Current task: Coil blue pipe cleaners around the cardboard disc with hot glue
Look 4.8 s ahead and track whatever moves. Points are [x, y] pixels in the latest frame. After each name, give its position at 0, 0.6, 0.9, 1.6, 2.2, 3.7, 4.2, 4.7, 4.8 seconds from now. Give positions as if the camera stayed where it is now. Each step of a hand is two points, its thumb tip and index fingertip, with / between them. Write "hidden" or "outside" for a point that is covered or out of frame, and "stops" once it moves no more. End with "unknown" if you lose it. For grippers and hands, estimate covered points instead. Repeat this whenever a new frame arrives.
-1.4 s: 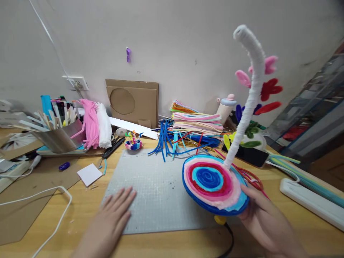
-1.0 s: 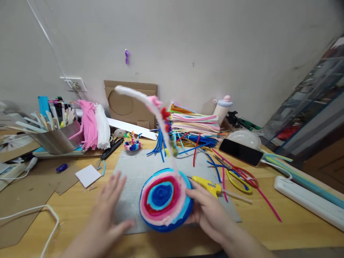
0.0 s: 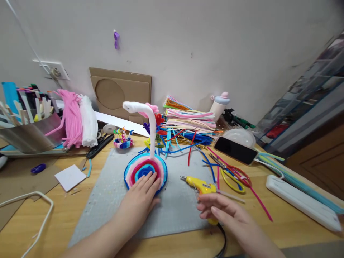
colorful pipe cleaner disc with white flowered stem: [147, 168] [147, 173] [151, 177] [152, 178] [153, 178] [153, 174] [152, 174] [152, 172] [153, 165]
left hand: [156, 195]/[160, 179] [126, 175]/[130, 164] [127, 183]/[129, 168] [120, 189]/[133, 178] [131, 194]/[138, 178] [146, 238]/[153, 209] [132, 211]/[136, 190] [123, 202]/[109, 186] [129, 202]/[115, 183]
right hand: [210, 205]/[199, 201] [176, 199]/[164, 182] [181, 193]/[175, 177] [189, 204]/[183, 180] [178, 217]/[169, 201] [153, 200]/[154, 181] [154, 194]/[154, 177] [151, 152]/[153, 153] [153, 145]/[154, 146]

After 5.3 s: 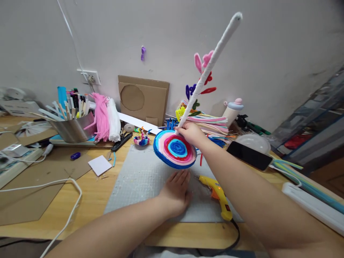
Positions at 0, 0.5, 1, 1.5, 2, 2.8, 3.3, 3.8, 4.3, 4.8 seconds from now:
colorful pipe cleaner disc with white flowered stem: [175, 145] [183, 145] [193, 147] [193, 144] [203, 144] [200, 149] [180, 176] [173, 178] [165, 179] [165, 179]
left hand: [193, 193]/[190, 174] [220, 229]/[219, 202] [207, 194]/[198, 173] [206, 181]/[200, 166] [163, 171]/[154, 157] [173, 168]/[164, 155] [131, 167]/[124, 155] [129, 177]/[127, 164] [143, 171]/[138, 157] [158, 146]/[155, 147]
right hand: [176, 128]/[176, 131] [183, 126]/[182, 128] [192, 128]/[191, 129] [193, 126]/[190, 128] [201, 127]/[199, 131] [198, 132]/[196, 135] [179, 156]/[177, 157] [171, 159]/[169, 159] [165, 163]/[163, 157] [170, 174]/[167, 166]

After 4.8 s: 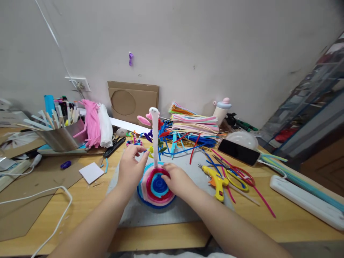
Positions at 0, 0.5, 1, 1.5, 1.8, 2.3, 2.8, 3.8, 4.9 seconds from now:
colorful pipe cleaner disc with white flowered stem: [157, 182] [157, 177] [158, 173] [157, 171] [162, 161] [160, 157] [159, 158] [157, 164] [158, 162]
left hand: [147, 150]/[145, 151] [157, 146]/[155, 146] [158, 144]/[156, 144] [155, 136]/[144, 127] [154, 112]/[154, 98] [155, 115]/[149, 113] [161, 110]/[142, 120] [154, 137]/[149, 139] [158, 123]/[154, 125]
right hand: [162, 176]/[159, 168] [152, 212]/[150, 178] [150, 206]/[149, 175] [149, 205]/[150, 174] [167, 136]/[165, 135] [151, 108]/[150, 112] [150, 106]/[156, 118] [155, 104]/[151, 113] [160, 117]/[154, 121]

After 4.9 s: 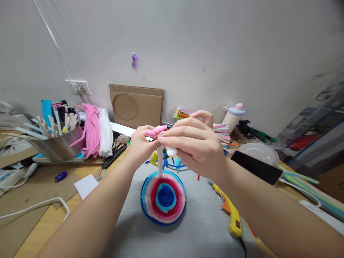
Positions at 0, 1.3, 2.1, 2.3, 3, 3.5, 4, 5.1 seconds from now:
left hand: [164, 137]/[159, 139] [169, 145]/[161, 144] [170, 153]/[163, 155] [168, 154]/[163, 156] [165, 151]/[162, 156] [168, 152]/[164, 157] [163, 150]/[162, 153] [165, 157]/[162, 158]
right hand: [169, 139]/[160, 145] [193, 171]/[179, 172] [191, 154]/[185, 153] [188, 149]/[193, 153] [186, 175]/[193, 184] [192, 182]/[195, 192] [183, 188]/[185, 198] [195, 162]/[187, 179]

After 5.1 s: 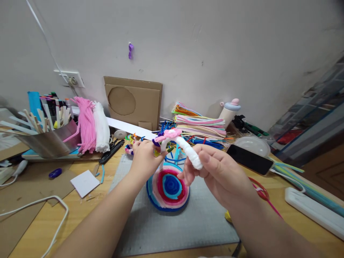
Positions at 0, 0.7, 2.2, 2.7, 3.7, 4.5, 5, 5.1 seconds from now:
colorful pipe cleaner disc with white flowered stem: [168, 183] [168, 185] [166, 187] [167, 187] [166, 190] [167, 186] stops
left hand: [165, 151]/[162, 151] [161, 151]/[162, 147] [163, 147]/[161, 149] [158, 153]/[151, 137] [169, 137]/[164, 137] [168, 138]/[163, 138] [169, 138]/[164, 139] [171, 139]/[165, 140]
right hand: [202, 150]/[192, 168] [159, 153]/[160, 161] [159, 153]/[158, 160] [205, 145]/[194, 168] [181, 160]/[189, 153] [185, 150]/[191, 145] [158, 165]/[160, 168] [157, 164]/[158, 168]

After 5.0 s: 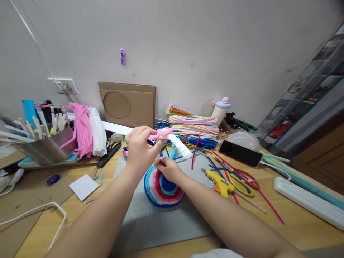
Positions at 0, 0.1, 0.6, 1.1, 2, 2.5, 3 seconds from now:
left hand: [162, 137]/[158, 138] [164, 138]/[159, 140] [156, 124]/[151, 133] [154, 121]/[149, 131] [166, 103]/[158, 111] [159, 94]/[152, 103] [154, 182]/[143, 163]
right hand: [154, 165]/[156, 167] [154, 164]/[155, 167] [155, 164]/[154, 168] [155, 164]/[155, 169] [155, 164]/[154, 166] [154, 164]/[155, 167] [167, 167]/[162, 158]

